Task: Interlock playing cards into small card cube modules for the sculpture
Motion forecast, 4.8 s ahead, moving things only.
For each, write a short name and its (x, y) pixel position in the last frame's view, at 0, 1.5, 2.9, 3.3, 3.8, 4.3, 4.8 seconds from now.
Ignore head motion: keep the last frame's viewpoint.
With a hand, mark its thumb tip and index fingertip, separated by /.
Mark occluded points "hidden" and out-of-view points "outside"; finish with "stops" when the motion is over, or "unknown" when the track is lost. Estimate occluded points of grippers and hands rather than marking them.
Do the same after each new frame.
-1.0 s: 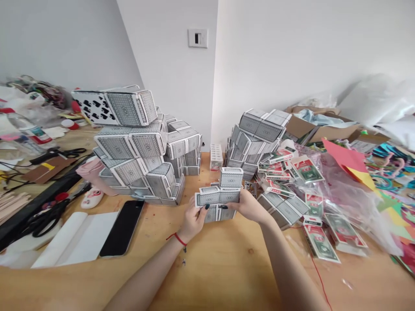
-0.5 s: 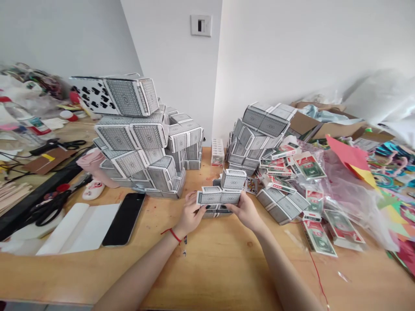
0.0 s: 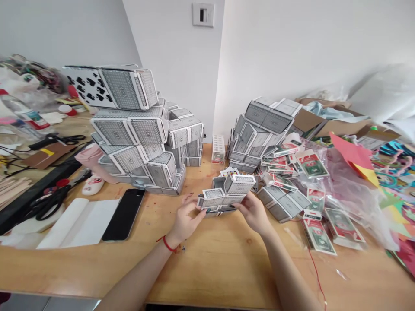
right hand: (234, 204)/(234, 195) (236, 207)/(233, 207) (236, 209)/(234, 209) (237, 207)/(233, 206) (238, 207)/(237, 207) (239, 205)/(235, 203) (235, 205)/(233, 203)

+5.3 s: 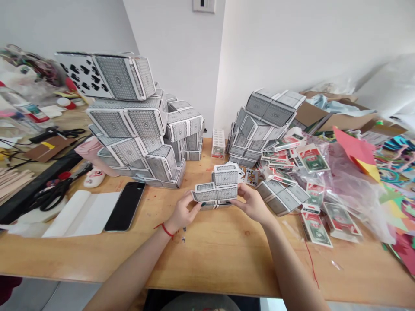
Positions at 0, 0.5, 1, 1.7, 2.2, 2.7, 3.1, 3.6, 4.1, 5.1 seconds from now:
right hand: (229, 202)/(229, 192) (228, 204)/(228, 194) (229, 204)/(228, 197) (231, 202)/(232, 199) (231, 201)/(230, 198) stops

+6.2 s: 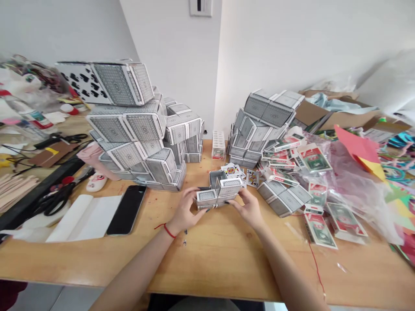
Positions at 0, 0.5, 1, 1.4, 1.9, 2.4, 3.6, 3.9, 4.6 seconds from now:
right hand: (228, 202)/(231, 192) (214, 207)/(240, 179) (213, 207)/(233, 181) (213, 206)/(227, 184) (211, 209)/(233, 182) (210, 212)/(231, 182) (224, 196)/(230, 183) (225, 196)/(230, 183) (222, 198)/(233, 181)

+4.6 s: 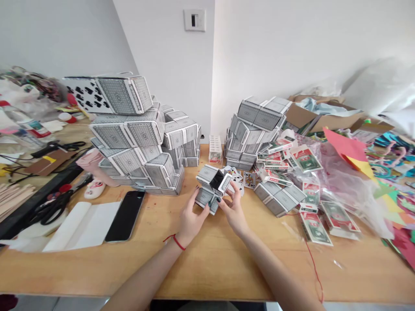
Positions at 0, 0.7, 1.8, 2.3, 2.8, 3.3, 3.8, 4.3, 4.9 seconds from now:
left hand: (206, 206)/(198, 190) (205, 205)/(202, 191) (211, 214)/(214, 197) (210, 213)/(213, 196) (210, 212)/(213, 197) (215, 213)/(211, 193) (213, 212)/(214, 195) (215, 211)/(206, 190) (214, 210)/(210, 195)
right hand: (220, 199)/(230, 183) (218, 202)/(229, 182) (225, 196)/(233, 181) (225, 195)/(232, 181) (224, 196)/(232, 180) (222, 197)/(233, 184) (221, 198)/(232, 186) (220, 202)/(217, 192) (218, 205)/(228, 183)

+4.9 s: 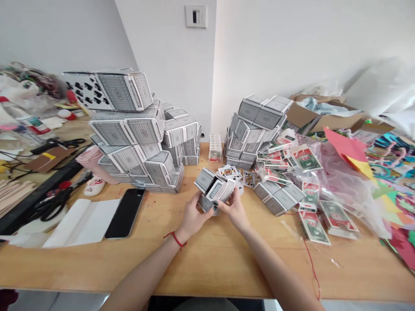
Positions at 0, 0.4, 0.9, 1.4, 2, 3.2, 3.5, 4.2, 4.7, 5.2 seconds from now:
small interlocked playing card cube module: (213, 190) (215, 205) (210, 215) (210, 214) (208, 214) (209, 214) (209, 214) (209, 214) (208, 213) (206, 211)
left hand: (214, 208)/(210, 193) (213, 207)/(210, 187) (198, 191)/(204, 187) (194, 190)/(203, 188) (196, 190)/(204, 188) (199, 196)/(207, 191) (199, 197)/(207, 191) (202, 199)/(210, 194) (202, 199)/(210, 193) (199, 192)/(206, 191)
right hand: (217, 203)/(227, 181) (220, 204)/(227, 183) (222, 201)/(223, 188) (222, 201)/(225, 189) (221, 204)/(222, 188) (223, 202)/(220, 189) (223, 202)/(221, 186) (222, 205)/(225, 187) (220, 204)/(225, 186) (219, 201)/(223, 184)

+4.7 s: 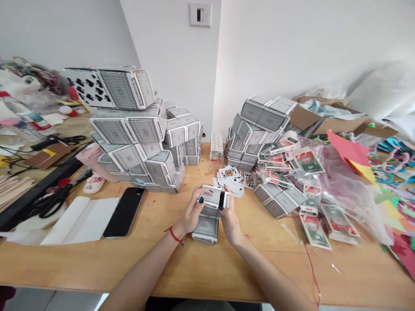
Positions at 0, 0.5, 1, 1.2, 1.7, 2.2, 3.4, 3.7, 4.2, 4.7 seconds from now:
small interlocked playing card cube module: (208, 214) (206, 213) (206, 194) (207, 192) (205, 196) (203, 196) (203, 195) (204, 194) (204, 196) (206, 197)
left hand: (202, 200)/(211, 194) (200, 193)/(207, 191) (209, 170)/(212, 174) (210, 169)/(214, 174) (211, 169)/(212, 174) (209, 167)/(210, 172) (208, 164)/(210, 170) (211, 168)/(213, 173) (210, 168)/(213, 175) (216, 175)/(214, 173)
right hand: (221, 206)/(225, 187) (220, 203)/(224, 185) (230, 183)/(225, 184) (230, 182)/(225, 185) (226, 181)/(223, 185) (226, 181)/(222, 185) (226, 180)/(221, 180) (227, 183)/(222, 183) (227, 184)/(222, 185) (229, 183)/(225, 185)

